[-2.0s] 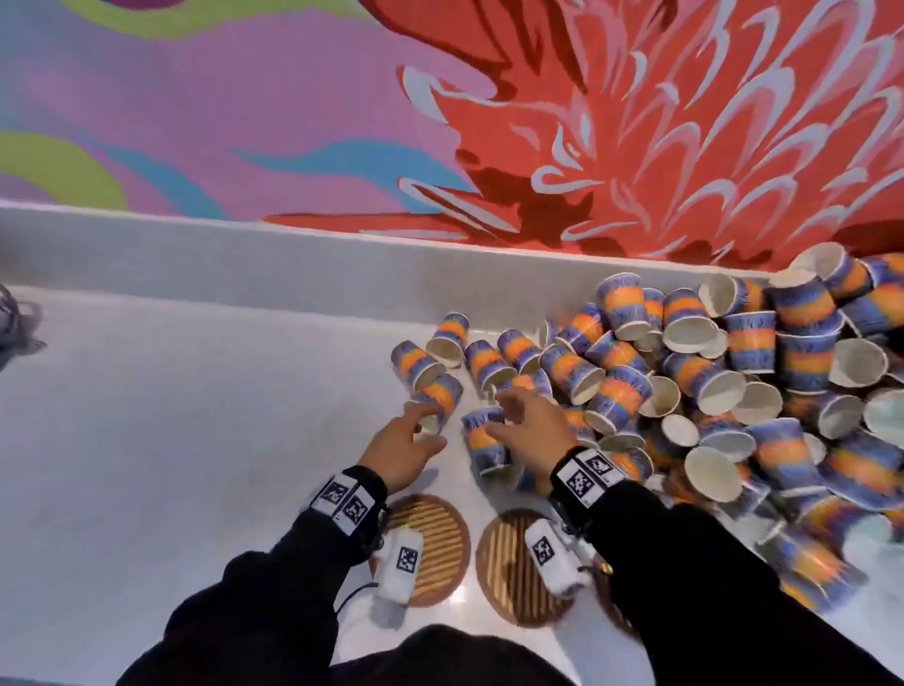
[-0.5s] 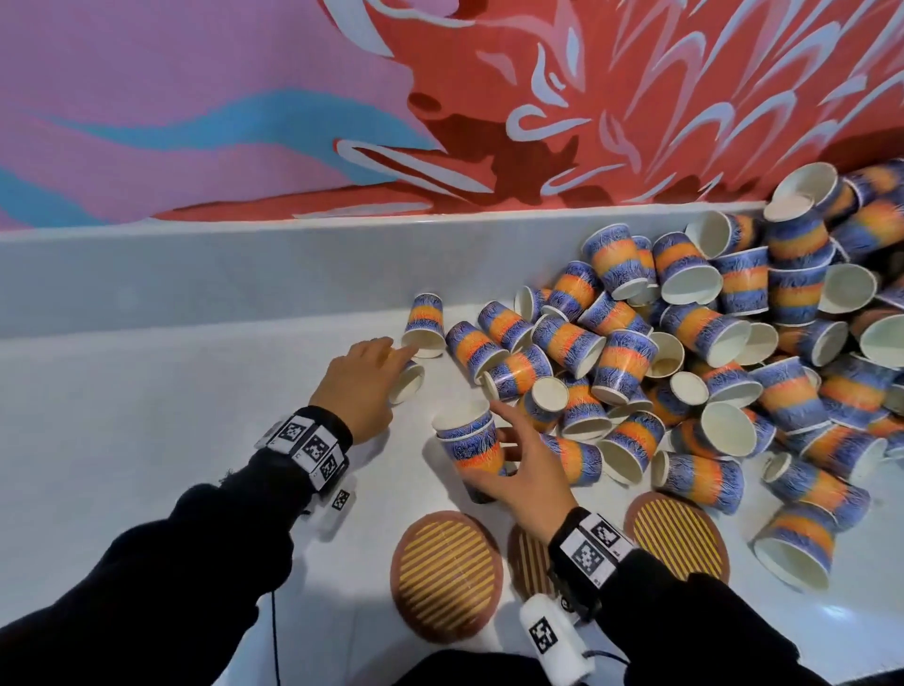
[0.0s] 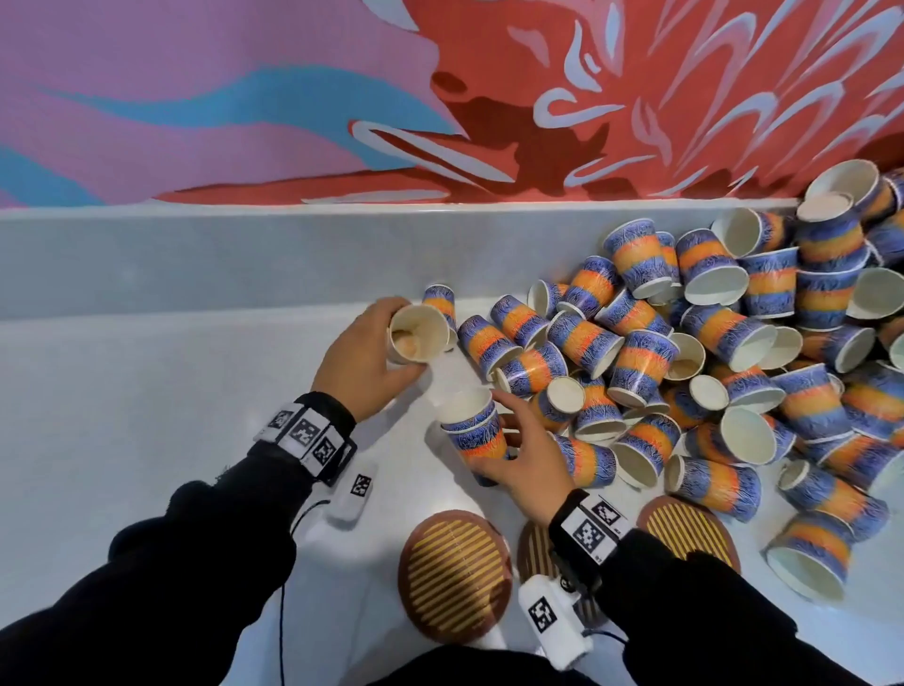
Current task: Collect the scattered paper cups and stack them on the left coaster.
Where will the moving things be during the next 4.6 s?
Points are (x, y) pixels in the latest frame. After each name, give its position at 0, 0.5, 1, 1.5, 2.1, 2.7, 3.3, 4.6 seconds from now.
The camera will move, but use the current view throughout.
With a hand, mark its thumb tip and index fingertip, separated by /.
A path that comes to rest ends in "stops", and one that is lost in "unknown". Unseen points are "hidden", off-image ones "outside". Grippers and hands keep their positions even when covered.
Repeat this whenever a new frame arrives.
blue and orange paper cup: (476, 434) (453, 410) (358, 388) (332, 402) (447, 478) (470, 548) (468, 575) (447, 564)
blue and orange paper cup: (417, 334) (435, 383) (342, 354) (324, 358) hidden hidden hidden hidden
blue and orange paper cup: (439, 307) (439, 307) (432, 326) (405, 305) (478, 429) hidden hidden hidden
left hand: (428, 361)/(413, 309) (454, 430)/(417, 343) (375, 379)/(341, 340) (352, 389)/(327, 349) (478, 515)/(461, 425) (492, 605)/(470, 489) (484, 613)/(477, 528) (440, 630)/(435, 491)
right hand: (471, 461)/(490, 394) (447, 441)/(462, 380) (438, 330)/(409, 290) (399, 328)/(392, 292) (477, 512)/(484, 406) (521, 564)/(512, 479) (473, 614)/(458, 531) (480, 583)/(466, 513)

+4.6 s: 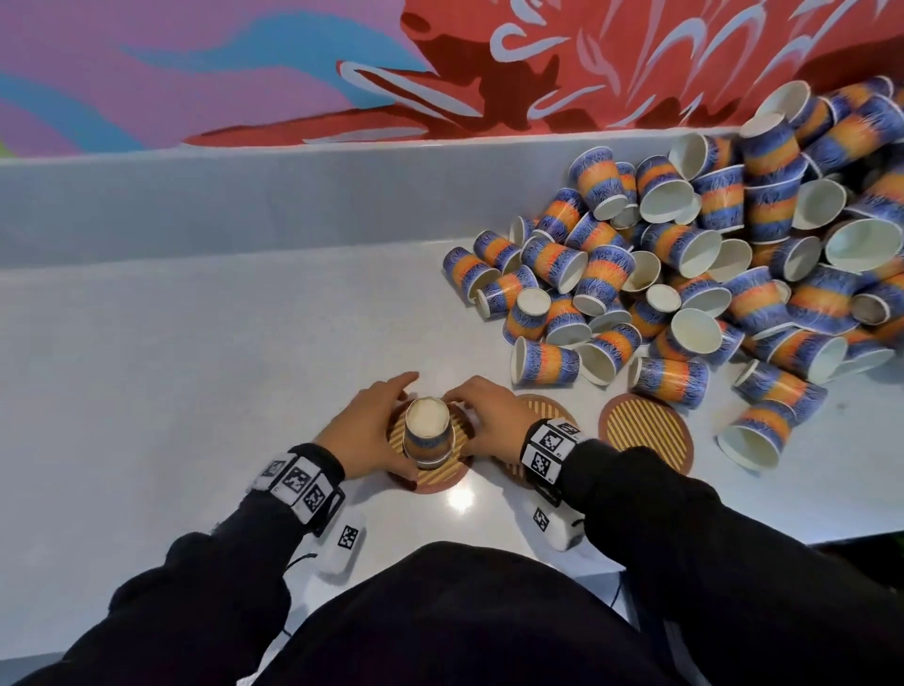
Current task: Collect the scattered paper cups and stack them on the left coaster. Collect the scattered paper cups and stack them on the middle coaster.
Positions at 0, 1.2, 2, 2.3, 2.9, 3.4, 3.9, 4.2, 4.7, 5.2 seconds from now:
blue and orange paper cup: (609, 352) (609, 352) (607, 357) (589, 357) (692, 337) (764, 347) (761, 351) (760, 350) (808, 363) (761, 356)
blue and orange paper cup: (545, 364) (545, 364) (534, 362) (537, 331) (671, 305) (736, 326) (720, 343) hidden hidden hidden
blue and orange paper cup: (670, 380) (670, 380) (670, 380) (670, 380) (670, 380) (681, 389) (688, 287) (731, 321) (773, 339) hidden
blue and orange paper cup: (689, 334) (689, 334) (689, 334) (689, 334) (689, 334) (689, 334) (689, 334) (691, 334) (695, 334) (733, 308)
left hand: (421, 476)/(417, 374) (611, 478)/(627, 443) (529, 356)/(494, 338) (531, 339)/(526, 338) (694, 336)/(705, 299) (675, 404)/(697, 365) (727, 320)/(701, 251) (783, 349)/(730, 284) (699, 350)/(696, 339) (723, 325)/(712, 321)
right hand: (457, 451)/(446, 400) (627, 443)/(611, 414) (642, 375)/(628, 326) (608, 372)/(595, 330) (709, 346)/(703, 300) (772, 353)/(774, 301) (758, 374)/(767, 311) (753, 371)/(763, 301) (803, 370)/(800, 320) (748, 368)/(752, 316)

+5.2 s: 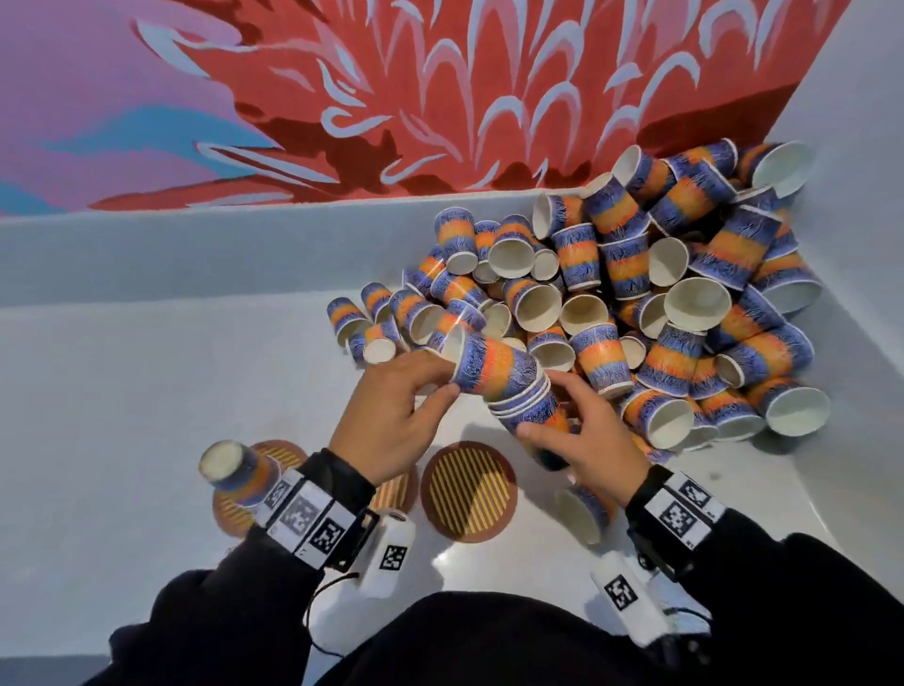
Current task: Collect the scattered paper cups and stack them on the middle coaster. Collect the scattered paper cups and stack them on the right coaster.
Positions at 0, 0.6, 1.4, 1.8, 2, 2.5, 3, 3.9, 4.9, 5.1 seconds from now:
blue and orange paper cup: (537, 416) (412, 435) (354, 451) (369, 445) (375, 456) (373, 471) (370, 467) (358, 467) stops
blue and orange paper cup: hidden (561, 395) (561, 395) (561, 395) (561, 395) (561, 395) (561, 395) (561, 395) (548, 433) (543, 391)
blue and orange paper cup: (586, 511) (586, 511) (586, 511) (586, 511) (586, 511) (586, 511) (586, 511) hidden (638, 484) (628, 442)
left hand: (455, 382)/(463, 378) (377, 488)/(392, 379) (344, 501)/(352, 433) (363, 488)/(356, 434) (368, 499)/(362, 441) (365, 499)/(367, 441) (361, 500)/(366, 444) (398, 363)/(400, 324) (566, 462)/(587, 396) (569, 400)/(541, 359)
right hand: (518, 428)/(534, 374) (400, 464)/(404, 385) (365, 433)/(379, 387) (345, 489)/(379, 431) (364, 494)/(380, 442) (374, 505)/(384, 445) (371, 503)/(378, 449) (489, 451)/(492, 407) (671, 490)/(677, 471) (668, 459)/(678, 440)

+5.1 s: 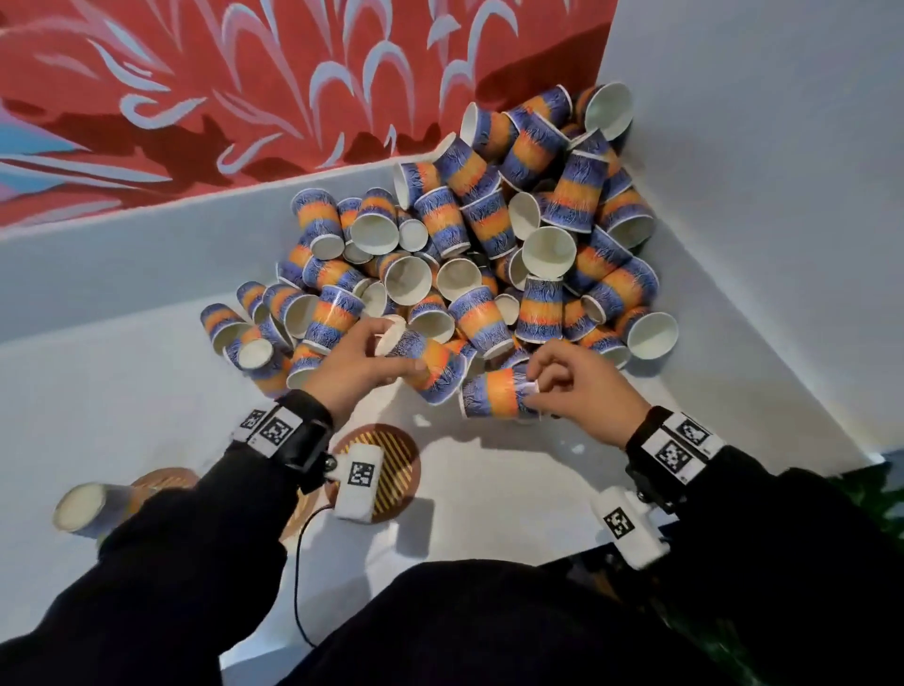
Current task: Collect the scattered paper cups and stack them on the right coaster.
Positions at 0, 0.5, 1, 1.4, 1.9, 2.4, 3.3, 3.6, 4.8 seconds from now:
blue and orange paper cup: (425, 362) (472, 407) (447, 415) (448, 421) (454, 407) (415, 407) (429, 439) (388, 431) (360, 454)
blue and orange paper cup: (500, 395) (506, 397) (461, 392) (463, 411) hidden hidden hidden hidden hidden
blue and orange paper cup: (523, 395) (524, 389) (524, 382) (542, 378) (470, 387) (421, 385) hidden hidden hidden
blue and orange paper cup: hidden hidden hidden hidden (510, 370) (501, 389) (455, 425) hidden hidden
left hand: (428, 367)/(407, 332) (479, 439)/(480, 379) (460, 447)/(443, 396) (448, 456)/(450, 394) (464, 452)/(453, 384) (445, 418)/(417, 368) (458, 471)/(443, 394) (378, 452)/(361, 399) (368, 476)/(367, 414)
right hand: (533, 403)/(537, 384) (501, 388)/(499, 367) (510, 413)/(547, 384) (561, 409)/(557, 352) (514, 366)/(529, 349) (496, 420)/(512, 396) (446, 457)/(436, 405) (428, 455)/(413, 400) (392, 486)/(376, 433)

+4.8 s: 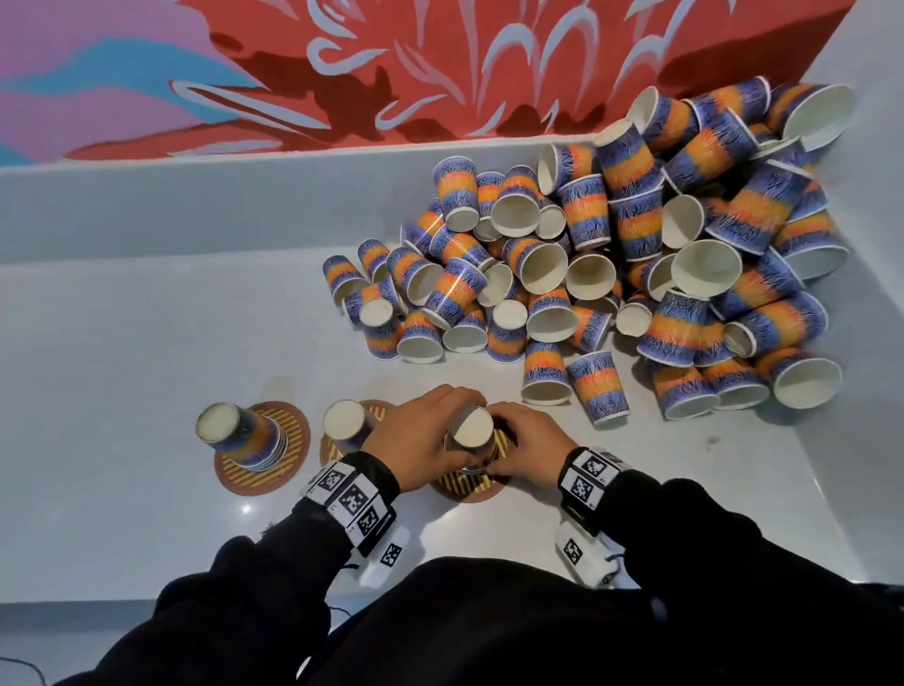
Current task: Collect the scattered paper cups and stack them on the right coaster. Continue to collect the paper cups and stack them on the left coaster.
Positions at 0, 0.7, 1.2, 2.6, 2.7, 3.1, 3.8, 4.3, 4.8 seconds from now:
blue and orange paper cup: (472, 434) (493, 440) stops
blue and orange paper cup: (545, 372) (544, 361) (589, 406) (603, 336) (609, 337) (609, 367) hidden hidden hidden
blue and orange paper cup: (597, 386) (595, 396) (640, 429) (568, 322) (568, 323) hidden hidden hidden hidden
blue and orange paper cup: (684, 389) (684, 389) (684, 389) (666, 357) (669, 363) (630, 401) (514, 312) hidden hidden
blue and orange paper cup: hidden hidden hidden hidden hidden hidden (571, 330) (566, 346) (485, 373)
left hand: (474, 457)/(482, 396) (584, 398)/(570, 371) (607, 406)/(590, 379) (629, 364)/(596, 291) (637, 366)/(598, 294) (653, 403)/(618, 331) (536, 339)/(482, 267) (584, 380)/(544, 305) (496, 431)/(492, 354)
right hand: (486, 470)/(477, 415) (595, 426)/(597, 386) (662, 465)/(660, 411) (679, 358)/(691, 331) (684, 373)/(685, 342) (634, 425)/(623, 370) (604, 340)/(606, 320) (626, 352)/(596, 320) (514, 371)/(511, 323)

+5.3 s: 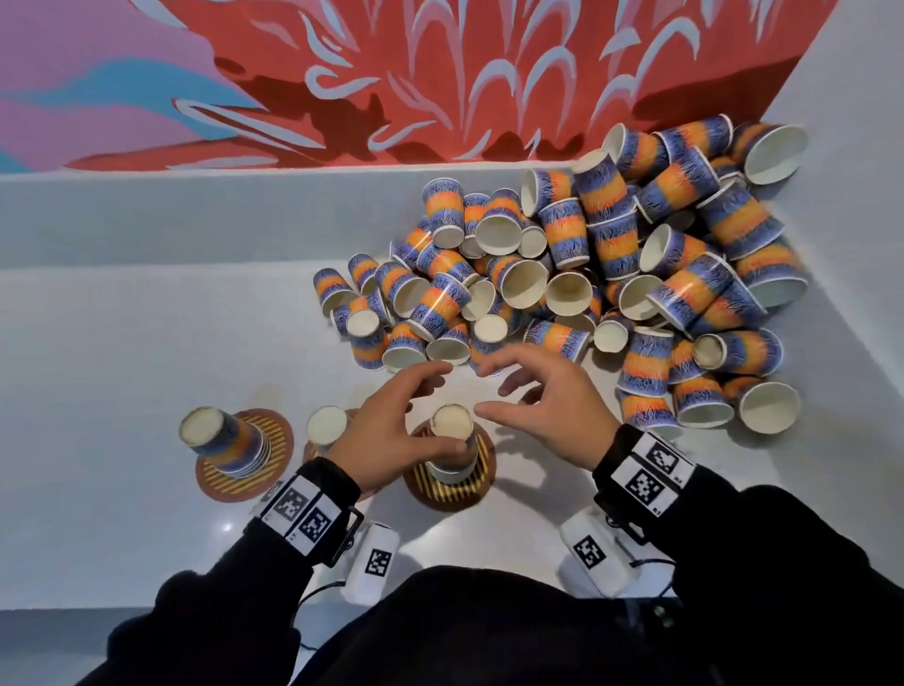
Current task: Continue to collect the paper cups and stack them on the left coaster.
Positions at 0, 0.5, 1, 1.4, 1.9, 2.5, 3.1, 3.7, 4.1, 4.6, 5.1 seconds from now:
blue and orange paper cup: (646, 361) (658, 360) (631, 407) (657, 475) (657, 422) (621, 402) hidden hidden hidden hidden hidden
blue and orange paper cup: hidden hidden hidden (571, 438) (610, 433) (582, 414) (593, 443) (608, 434) (602, 422) (492, 393) (270, 412)
blue and orange paper cup: hidden hidden (712, 414) (712, 414) (691, 419) (667, 425) (672, 461) (626, 418) (620, 398) hidden hidden
blue and orange paper cup: (764, 405) (764, 405) (764, 405) (764, 405) (764, 405) (764, 405) (764, 405) (734, 462) (719, 406) (538, 343) hidden
left hand: (468, 445)/(451, 365) (620, 381)/(624, 345) (572, 417)/(615, 364) (552, 456)/(565, 409) (603, 467)/(613, 407) (583, 453)/(579, 387) (579, 479)/(586, 427) (600, 473)/(604, 421) (615, 463)/(609, 381) (521, 437)/(496, 329) (266, 453)/(258, 341)
right hand: (476, 406)/(482, 373) (627, 384)/(669, 363) (611, 432)/(621, 381) (642, 512)/(639, 450) (669, 413)/(691, 373) (659, 445)/(676, 416) (662, 465)/(677, 419) (740, 474)/(710, 428) (701, 412)/(724, 373) (547, 377)/(548, 304) (327, 424)/(330, 356)

